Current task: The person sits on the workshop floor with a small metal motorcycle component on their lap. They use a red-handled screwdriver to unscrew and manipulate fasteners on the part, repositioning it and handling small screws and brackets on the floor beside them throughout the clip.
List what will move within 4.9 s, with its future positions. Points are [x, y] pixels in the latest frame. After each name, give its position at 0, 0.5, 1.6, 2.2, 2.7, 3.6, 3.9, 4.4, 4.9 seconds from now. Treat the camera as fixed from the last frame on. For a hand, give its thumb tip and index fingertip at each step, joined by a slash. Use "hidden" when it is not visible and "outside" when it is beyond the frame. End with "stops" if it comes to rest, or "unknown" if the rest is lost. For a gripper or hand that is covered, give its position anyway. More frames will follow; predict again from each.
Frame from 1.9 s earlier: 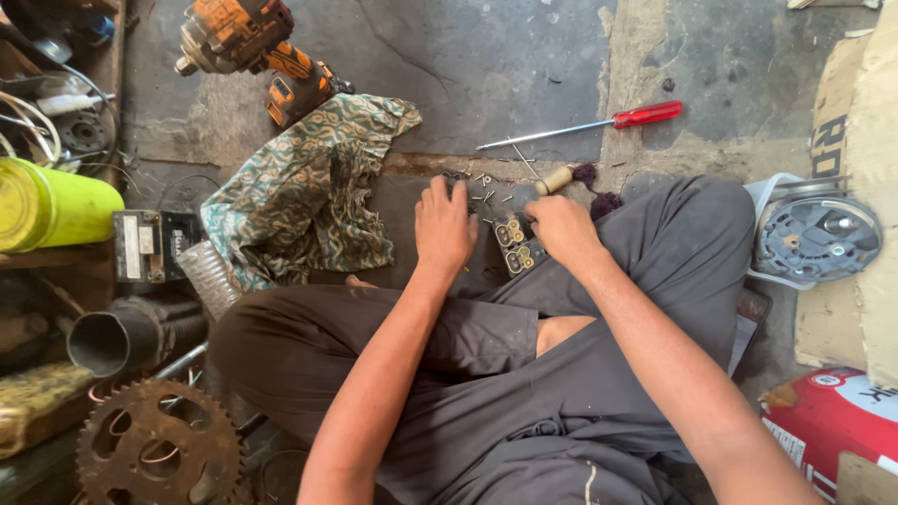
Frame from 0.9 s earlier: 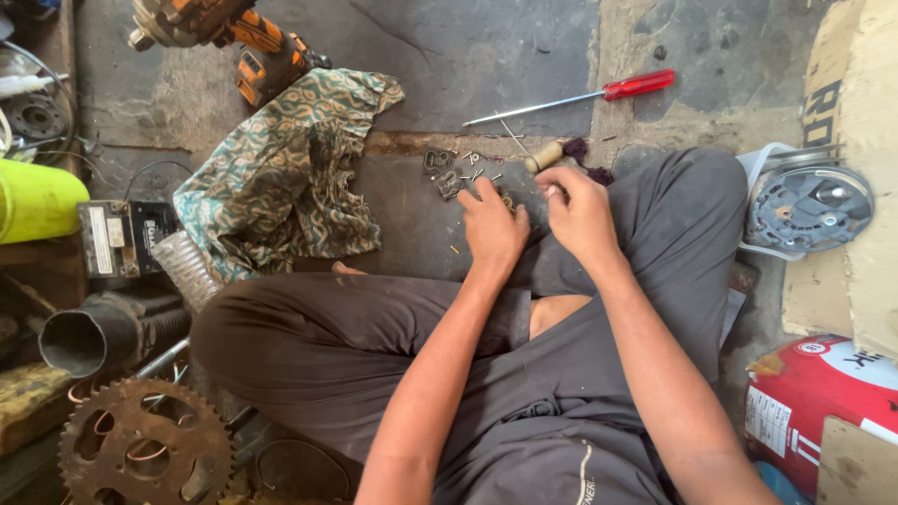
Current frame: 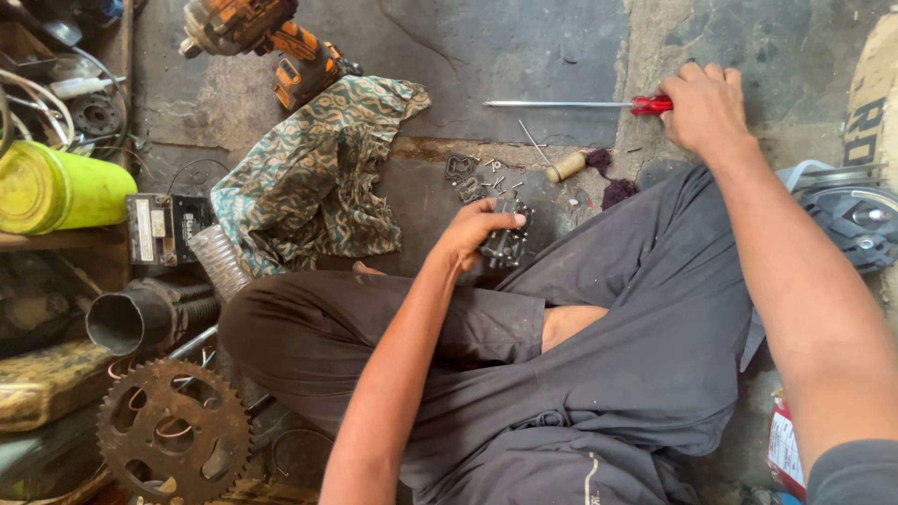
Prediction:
red-handled screwdriver: [615, 104] [768, 167] [607, 217] [565, 168] [569, 156] [565, 174] [553, 181] [545, 189] [592, 127]
small metal motorcycle component: [505, 233] [517, 212] [519, 215] [522, 217] [523, 219] [523, 216] [523, 215] [523, 215] [523, 224]
left hand: [521, 216]/[520, 209] [528, 225]/[521, 186] [529, 208]/[527, 198] [545, 228]/[523, 200] [545, 230]/[524, 201] [546, 230]/[525, 200] stops
right hand: [656, 111]/[654, 86] [826, 183]/[880, 153] [634, 221]/[671, 197] [548, 149]/[588, 116] [568, 148]/[594, 119] [624, 148]/[648, 137] [608, 149]/[611, 139] [584, 135]/[577, 112] [569, 186]/[549, 167]

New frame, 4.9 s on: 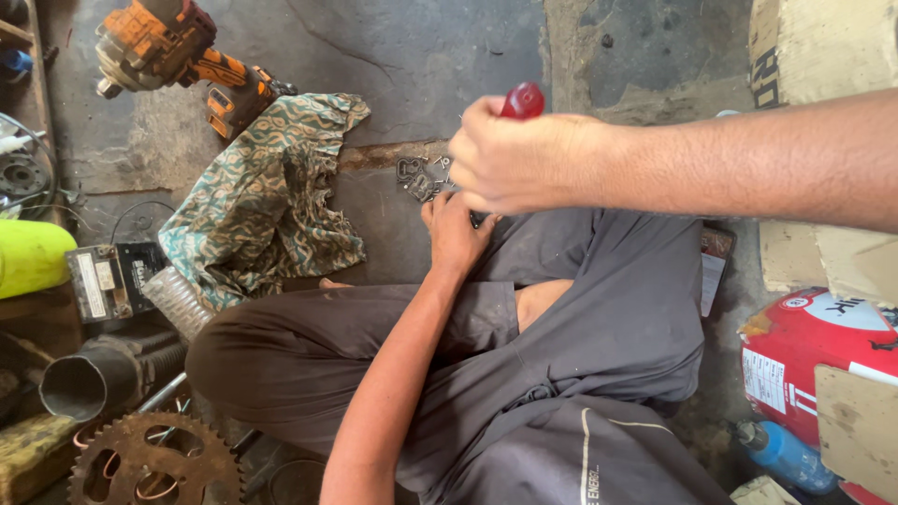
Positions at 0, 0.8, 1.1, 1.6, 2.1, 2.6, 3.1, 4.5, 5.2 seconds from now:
red-handled screwdriver: [516, 112] [519, 130] [523, 144] [526, 151] [527, 157] [524, 163] [537, 164] [544, 153] [537, 146]
small metal motorcycle component: [477, 217] [489, 214] [489, 210] [489, 211] [490, 212] [494, 216] [494, 214] stops
left hand: [496, 218]/[481, 193] [494, 202]/[487, 195] [502, 206]/[485, 198] [504, 207]/[487, 197] [507, 211]/[490, 200] [512, 226]/[491, 200] [514, 227]/[495, 196] [514, 230]/[496, 199] [514, 221]/[496, 191]
right hand: [506, 172]/[484, 157] [513, 99]/[579, 56] [535, 125]/[567, 89] [547, 146]/[555, 116] [547, 175]/[533, 151] [555, 165]/[535, 171] [568, 169]/[533, 163] [573, 134]/[609, 95] [580, 144]/[549, 147]

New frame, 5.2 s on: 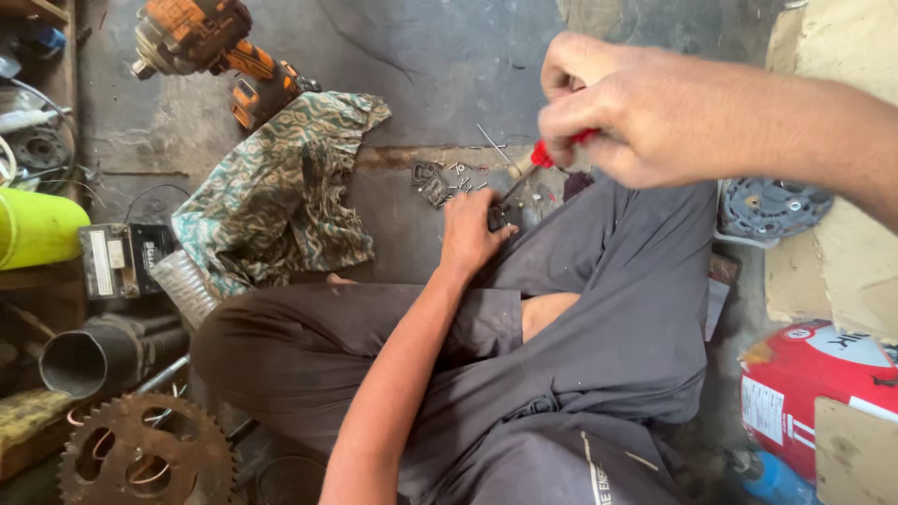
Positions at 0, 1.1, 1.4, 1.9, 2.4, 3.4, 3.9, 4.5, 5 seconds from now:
red-handled screwdriver: [542, 157] [549, 145] [543, 144] [545, 143] [552, 142] [573, 126] [560, 141] [560, 140] [623, 176]
left hand: [514, 230]/[499, 200] [505, 214]/[498, 199] [512, 222]/[500, 198] [512, 222]/[500, 200] [513, 227]/[501, 198] [514, 227]/[498, 197] [498, 208]/[500, 195] [502, 206]/[499, 197] [508, 204]/[503, 201]
right hand: [583, 158]/[553, 159] [586, 136]/[568, 94] [606, 92]/[558, 95] [615, 71]/[565, 91] [635, 33]/[560, 92] [671, 41]/[583, 85] [654, 66]/[593, 72] [679, 46]/[575, 90] [769, 144]/[642, 155]

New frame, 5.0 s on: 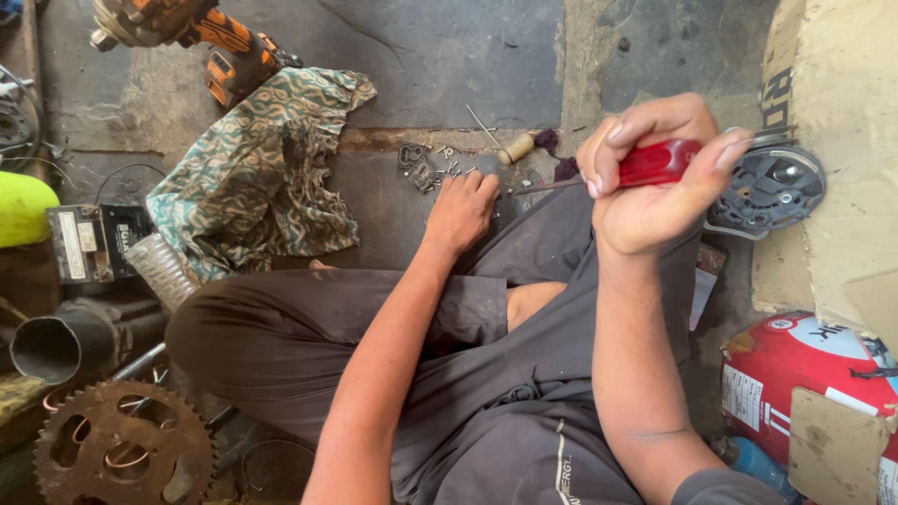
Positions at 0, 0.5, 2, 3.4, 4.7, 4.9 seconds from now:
red-handled screwdriver: [606, 174] [596, 183] [546, 180] [549, 165] [547, 154] [562, 144]
left hand: [495, 193]/[489, 189] [488, 193]/[479, 176] [493, 227]/[487, 192] [497, 224]/[487, 188] [502, 218]/[495, 182] [503, 219]/[496, 184]
right hand: [756, 147]/[627, 151] [717, 160]/[606, 174] [606, 136]/[579, 134] [631, 100]/[568, 142] [631, 83]/[571, 124] [629, 65]/[571, 105]

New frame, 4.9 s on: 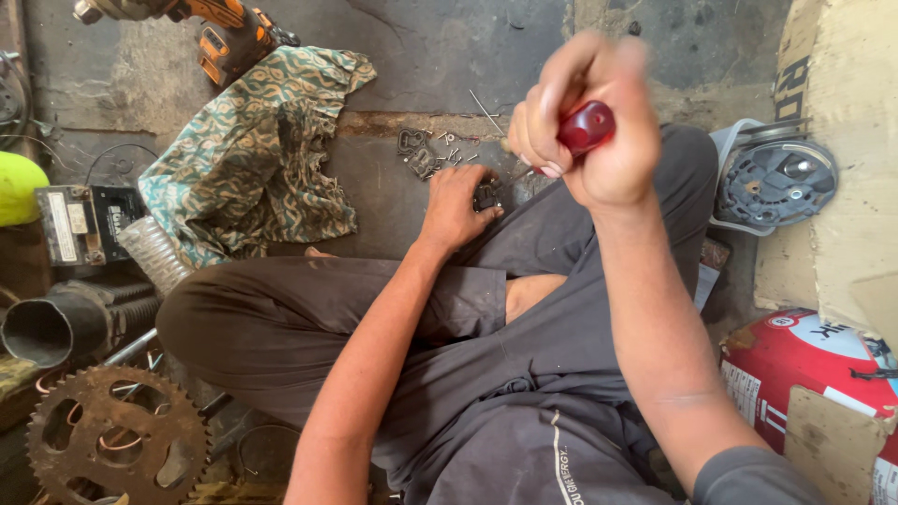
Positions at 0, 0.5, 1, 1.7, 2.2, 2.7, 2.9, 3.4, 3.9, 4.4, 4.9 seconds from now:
red-handled screwdriver: [558, 147] [557, 159] [559, 151] [556, 158] [551, 161] [549, 158] [553, 165] [555, 159] [551, 159] [547, 155] [544, 156]
right hand: [630, 69]/[569, 107] [670, 98]/[580, 127] [669, 80]/[583, 134] [674, 68]/[582, 108] [668, 75]/[583, 105] [679, 92]/[590, 106] [688, 66]/[593, 114] [696, 74]/[597, 111] [681, 77]/[587, 112] [670, 85]/[581, 106] [670, 80]/[576, 112]

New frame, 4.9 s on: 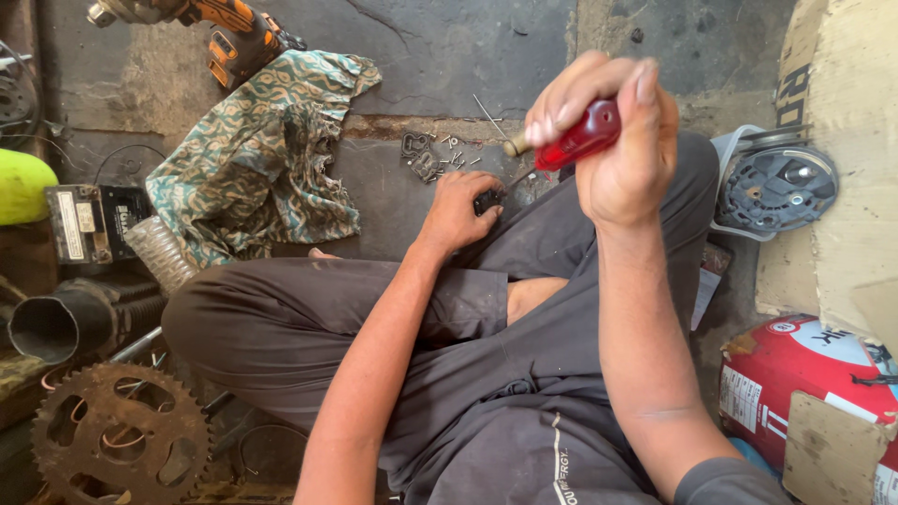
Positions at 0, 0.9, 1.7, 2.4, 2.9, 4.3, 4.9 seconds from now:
red-handled screwdriver: [549, 160] [552, 151] [557, 155] [563, 153] [601, 153] [599, 182] [596, 183]
left hand: [497, 212]/[497, 188] [495, 204]/[496, 191] [495, 205]/[499, 190] [493, 202]/[491, 177] [497, 201]/[498, 190] [490, 173]/[476, 173] [493, 166]/[476, 169]
right hand: [670, 88]/[579, 118] [675, 77]/[584, 96] [665, 91]/[577, 112] [520, 168]/[528, 146] [567, 172]/[558, 166] [567, 184]/[561, 180] [561, 184]/[559, 179]

